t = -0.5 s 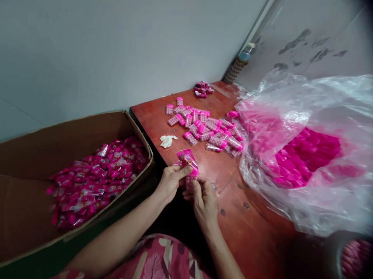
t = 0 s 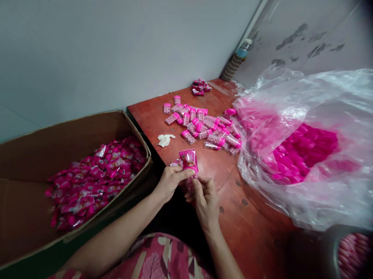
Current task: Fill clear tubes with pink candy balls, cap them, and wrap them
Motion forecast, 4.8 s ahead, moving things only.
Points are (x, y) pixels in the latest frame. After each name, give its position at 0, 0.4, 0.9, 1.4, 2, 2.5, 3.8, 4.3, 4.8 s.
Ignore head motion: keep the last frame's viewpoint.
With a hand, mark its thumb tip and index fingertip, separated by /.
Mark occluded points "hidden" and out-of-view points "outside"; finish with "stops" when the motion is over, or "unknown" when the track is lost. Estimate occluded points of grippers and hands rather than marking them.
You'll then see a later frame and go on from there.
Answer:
clear candy tube with pink cap: (191, 177) (190, 180) (189, 180) (188, 180) (184, 175) hidden hidden hidden hidden
pink printed wrapper sleeve: hidden hidden hidden hidden hidden (180, 165) (175, 168) (177, 169) (194, 178)
left hand: (194, 171)/(193, 179) (192, 174)/(192, 184) (193, 175)/(192, 183) (190, 171)/(191, 179) (185, 172)/(188, 179) (152, 159)/(158, 152) (175, 166)/(176, 170) (176, 167)/(176, 172) (193, 178)/(195, 183)
right hand: (195, 180)/(195, 180) (195, 181)/(196, 181) (195, 180)/(196, 181) (195, 181)/(196, 183) (189, 183)/(191, 178) (196, 179)/(197, 177) (192, 154)/(197, 147) (215, 155)/(209, 153) (196, 174)/(198, 164)

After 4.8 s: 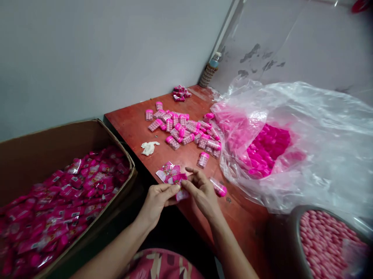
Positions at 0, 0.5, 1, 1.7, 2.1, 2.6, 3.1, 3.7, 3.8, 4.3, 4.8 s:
clear candy tube with pink cap: (203, 160) (203, 158) (177, 192) (179, 192) (181, 193) (182, 192) (183, 193) (181, 192) (180, 192) (179, 191) (177, 193)
pink printed wrapper sleeve: (180, 186) (168, 179) (164, 175) (165, 176) (166, 177) (168, 178) (170, 178) (173, 176) (173, 176) (174, 175) (170, 175)
left hand: (179, 186)/(181, 190) (166, 178)/(166, 179) (162, 173)/(162, 172) (164, 173)/(165, 171) (164, 174)/(165, 173) (164, 176)/(165, 175) (167, 175)/(168, 175) (177, 180)/(177, 185) (178, 181)/(178, 187) (182, 185)/(180, 190) (180, 186)/(180, 189)
right hand: (182, 181)/(182, 170) (200, 157)/(205, 159) (177, 196)/(178, 194) (178, 195)/(179, 193) (180, 197)/(182, 195) (181, 196)/(182, 193) (182, 196)/(183, 193) (179, 197)/(180, 195) (178, 198)/(179, 195) (178, 198)/(178, 197) (181, 200)/(182, 190)

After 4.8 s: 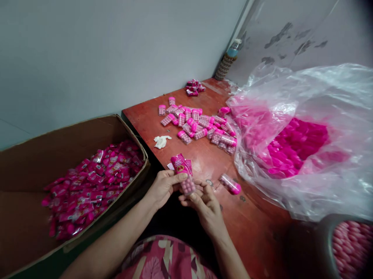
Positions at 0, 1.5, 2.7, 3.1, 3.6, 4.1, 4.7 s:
clear candy tube with pink cap: (230, 184) (230, 184) (197, 180) (193, 182) (192, 181) (195, 184) (194, 184)
pink printed wrapper sleeve: hidden (183, 175) (174, 168) (177, 167) (181, 165) (188, 166) (188, 167)
left hand: (190, 177)/(190, 181) (186, 178)/(185, 183) (172, 166)/(172, 166) (176, 166)/(176, 167) (185, 168)/(185, 175) (193, 177)/(193, 183) (190, 177)/(191, 183)
right hand: (191, 191)/(192, 182) (187, 172)/(190, 166) (195, 183)/(201, 183) (192, 185)/(188, 189) (188, 186)/(184, 193) (190, 187)/(188, 195) (193, 188)/(186, 195)

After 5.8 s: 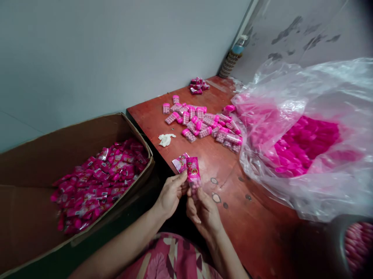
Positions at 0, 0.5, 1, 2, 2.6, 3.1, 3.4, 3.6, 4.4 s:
clear candy tube with pink cap: (195, 184) (199, 183) (199, 181) (169, 167) hidden hidden hidden hidden hidden
pink printed wrapper sleeve: (193, 170) (199, 168) (199, 167) (166, 164) hidden hidden hidden hidden hidden
pink printed wrapper sleeve: (181, 163) (181, 163) (181, 163) (181, 163) (184, 163) (194, 171) (193, 170) (188, 169) (175, 160)
left hand: (188, 172)/(193, 184) (191, 179)/(195, 186) (191, 187)/(195, 191) (169, 172)/(175, 175) (182, 163)/(186, 159) (194, 169)/(195, 175) (194, 170)/(191, 178) (190, 167)/(189, 175) (176, 160)/(176, 161)
right hand: (198, 186)/(189, 193) (200, 186)/(191, 191) (198, 185)/(192, 195) (190, 184)/(192, 184) (196, 176)/(195, 181) (197, 168)/(198, 159) (218, 143)/(221, 136) (229, 145)/(220, 140) (209, 168)/(209, 172)

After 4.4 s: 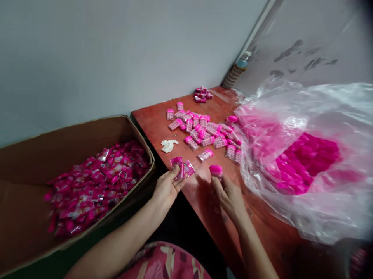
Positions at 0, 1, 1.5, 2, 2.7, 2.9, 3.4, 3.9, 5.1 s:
clear candy tube with pink cap: (217, 175) (195, 186) (197, 187) (196, 188) (174, 173) hidden hidden hidden hidden
pink printed wrapper sleeve: (177, 167) (189, 171) (192, 172) (185, 173) (170, 171) hidden hidden hidden hidden
clear candy tube with pink cap: (205, 155) (205, 155) (205, 155) (205, 155) (205, 155) (205, 155) (205, 155) (205, 155) (193, 196)
pink printed wrapper sleeve: hidden hidden hidden hidden (186, 169) (186, 169) (186, 171) (192, 186) (183, 176)
left hand: (178, 167)/(178, 168) (193, 173)/(192, 182) (198, 182)/(197, 188) (194, 182)/(192, 188) (178, 178)/(180, 181) (163, 163)/(166, 154) (182, 171)/(186, 167) (191, 183)/(191, 189) (186, 171)/(184, 174)
right hand: (211, 177)/(210, 182) (192, 188)/(191, 193) (192, 191)/(191, 197) (202, 195)/(202, 195) (188, 192)/(193, 191) (198, 186)/(198, 190) (197, 179)/(199, 176) (192, 179)/(192, 171) (189, 198)/(190, 195)

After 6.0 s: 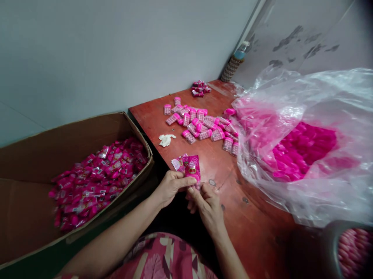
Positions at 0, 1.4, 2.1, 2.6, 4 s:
clear candy tube with pink cap: (194, 184) (191, 186) (184, 181) (183, 176) hidden
pink printed wrapper sleeve: (192, 168) (186, 170) (181, 168) (181, 171) hidden
left hand: (196, 179)/(197, 186) (194, 180)/(194, 185) (181, 172)/(185, 181) (188, 182)/(191, 187) (192, 166)/(190, 174)
right hand: (191, 188)/(191, 191) (197, 192)/(197, 189) (190, 194)/(193, 190) (189, 183)/(193, 184) (202, 143)/(200, 142)

